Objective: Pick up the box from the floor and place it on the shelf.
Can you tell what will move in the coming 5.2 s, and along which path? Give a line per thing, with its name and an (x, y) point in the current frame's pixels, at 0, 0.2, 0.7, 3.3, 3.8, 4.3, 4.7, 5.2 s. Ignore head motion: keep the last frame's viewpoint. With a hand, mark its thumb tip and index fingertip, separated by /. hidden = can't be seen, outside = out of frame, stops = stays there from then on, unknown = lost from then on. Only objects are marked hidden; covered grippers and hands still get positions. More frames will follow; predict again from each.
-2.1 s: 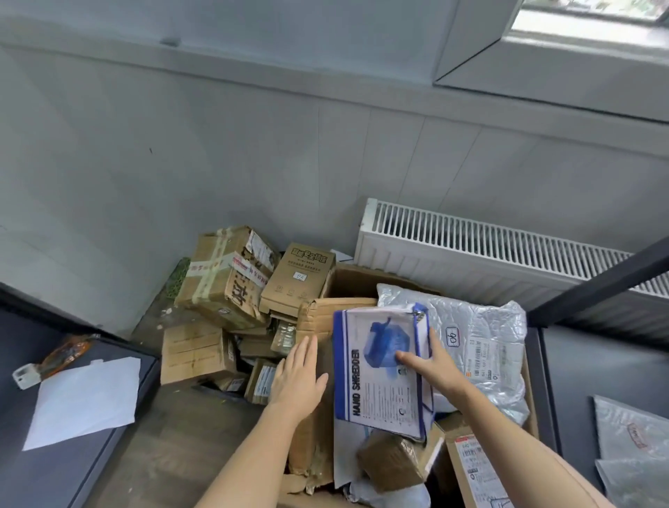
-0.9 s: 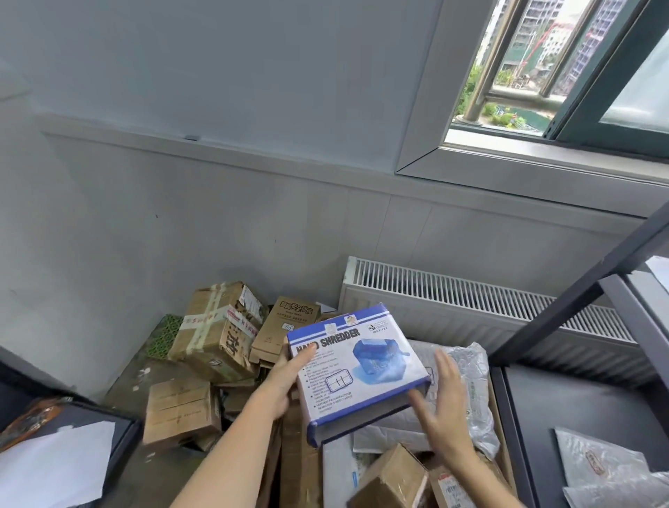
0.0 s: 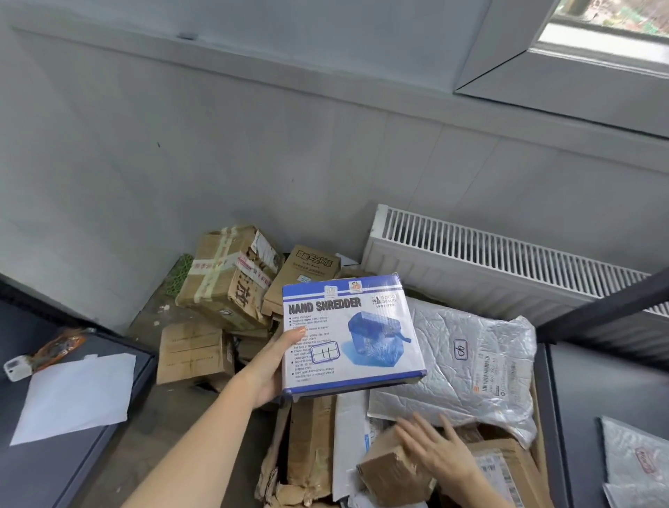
blue and white hand shredder box: (351, 336) (350, 336) (342, 299) hidden hidden hidden hidden hidden
small brown cardboard box marked 16: (396, 468) (391, 464) (399, 394) hidden hidden hidden hidden hidden
left hand: (307, 333)/(313, 329) (306, 332)/(311, 329) (297, 295)/(305, 299) unknown
right hand: (426, 472)/(397, 411) (400, 458)/(382, 398) (420, 398)/(444, 365) unknown

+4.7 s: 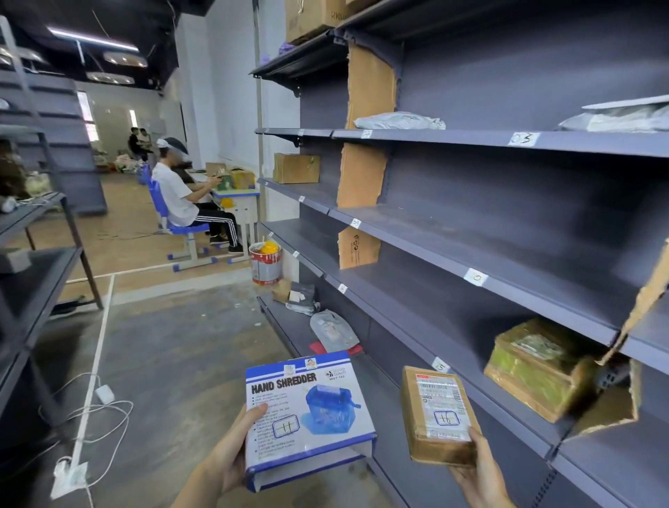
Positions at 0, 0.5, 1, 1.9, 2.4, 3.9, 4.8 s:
blue and white hand shredder box: (308, 418) (276, 352) (297, 296) (289, 265) (297, 256) (298, 246) (372, 288)
small brown cardboard box marked 16: (439, 416) (388, 357) (379, 308) (364, 288) (364, 281) (382, 265) (382, 265)
left hand: (272, 411)/(280, 409) (246, 343)/(254, 347) (275, 288)/(279, 296) (277, 256)/(282, 264) (284, 247)/(293, 254) (287, 238)/(294, 244) (362, 270)/(368, 283)
right hand: (464, 428)/(456, 431) (392, 357)/(390, 360) (384, 301)/(383, 305) (357, 272)/(361, 283) (353, 265)/(356, 275) (368, 266)/(377, 270) (434, 328)/(461, 323)

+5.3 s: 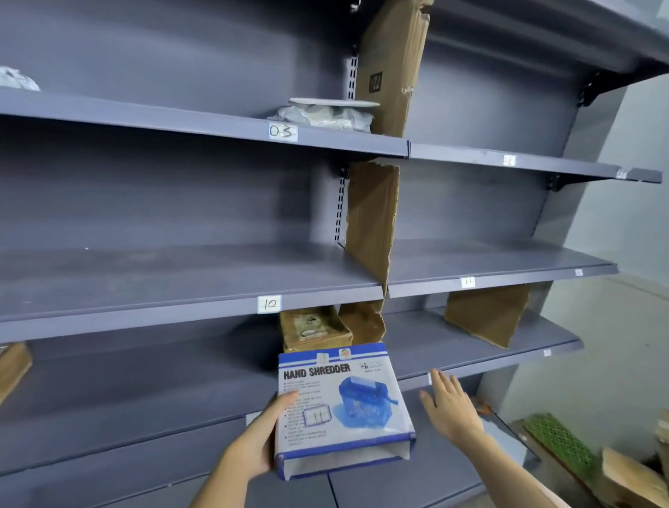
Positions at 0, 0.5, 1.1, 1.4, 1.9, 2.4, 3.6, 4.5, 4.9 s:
blue and white hand shredder box: (343, 408) (336, 414) (432, 409) (504, 316) (470, 245) (444, 241) (447, 246) (403, 232) (396, 230)
left hand: (304, 393)/(311, 399) (301, 394)/(307, 398) (397, 387)/(398, 398) (458, 298)/(460, 312) (442, 223)/(436, 239) (419, 221)/(418, 236) (447, 239)/(443, 236) (400, 225)/(401, 224) (392, 225)/(399, 220)
right hand: (421, 386)/(433, 363) (429, 409)/(444, 385) (502, 402)/(510, 381) (547, 370)/(550, 356) (481, 319)/(482, 302) (463, 302)/(464, 289) (454, 302)/(450, 287) (468, 293)/(463, 296) (469, 296)/(465, 296)

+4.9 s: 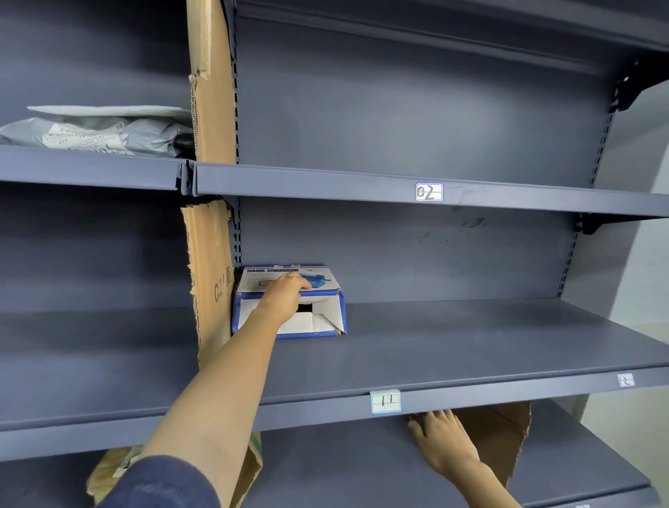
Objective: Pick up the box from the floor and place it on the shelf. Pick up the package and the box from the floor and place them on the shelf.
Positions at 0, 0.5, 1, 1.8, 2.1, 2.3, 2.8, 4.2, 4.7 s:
blue and white hand shredder box: (290, 300) (287, 303) (346, 321) hidden hidden hidden hidden hidden hidden
left hand: (289, 291)/(308, 283) (313, 293)/(318, 265) (570, 450)/(574, 403) outside unknown
right hand: (410, 416)/(412, 409) (419, 423)/(428, 396) outside unknown

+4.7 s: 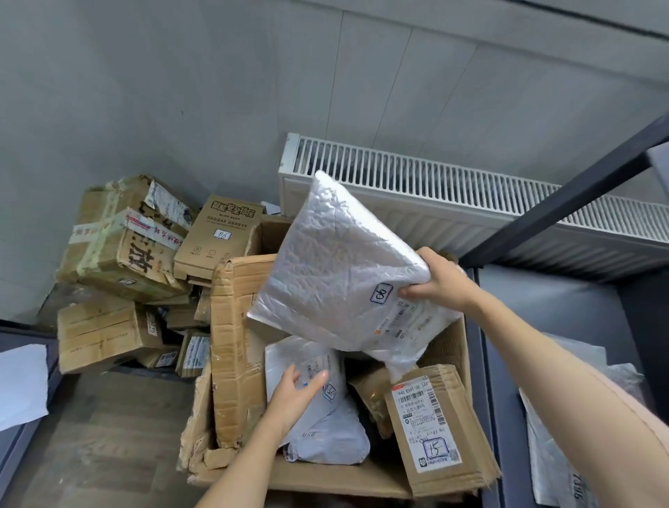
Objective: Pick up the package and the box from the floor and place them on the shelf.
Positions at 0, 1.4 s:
silver padded package marked 06: (350, 285) (307, 348)
left hand: (326, 370)/(294, 358) (282, 354)/(286, 356)
right hand: (397, 292)/(406, 268) (435, 442)/(456, 396)

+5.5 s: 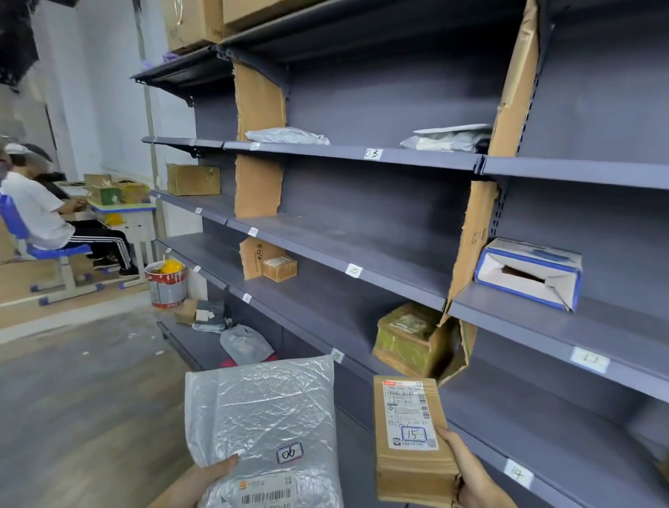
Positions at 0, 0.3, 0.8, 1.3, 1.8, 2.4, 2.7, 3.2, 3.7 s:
silver padded package marked 06: (266, 440) (279, 410) (302, 357) (319, 343) (322, 323) (319, 319) (319, 323) (328, 322) (324, 318)
brown cardboard box marked 15: (413, 438) (398, 397) (394, 331) (405, 331) (408, 330) (401, 319) (398, 316) (404, 312) (402, 311)
left hand: (242, 465)/(244, 461) (259, 419)/(259, 425) (285, 349)/(290, 355) (307, 334)/(311, 340) (311, 310)/(316, 319) (309, 310)/(313, 315) (310, 314)/(314, 319) (319, 316)/(322, 319) (314, 313)/(317, 316)
right hand: (432, 425)/(415, 435) (419, 388)/(406, 396) (411, 322)/(405, 329) (423, 312)/(422, 328) (429, 308)/(435, 329) (416, 313)/(437, 317) (411, 325)/(424, 307) (420, 315)/(428, 301) (421, 316)/(423, 302)

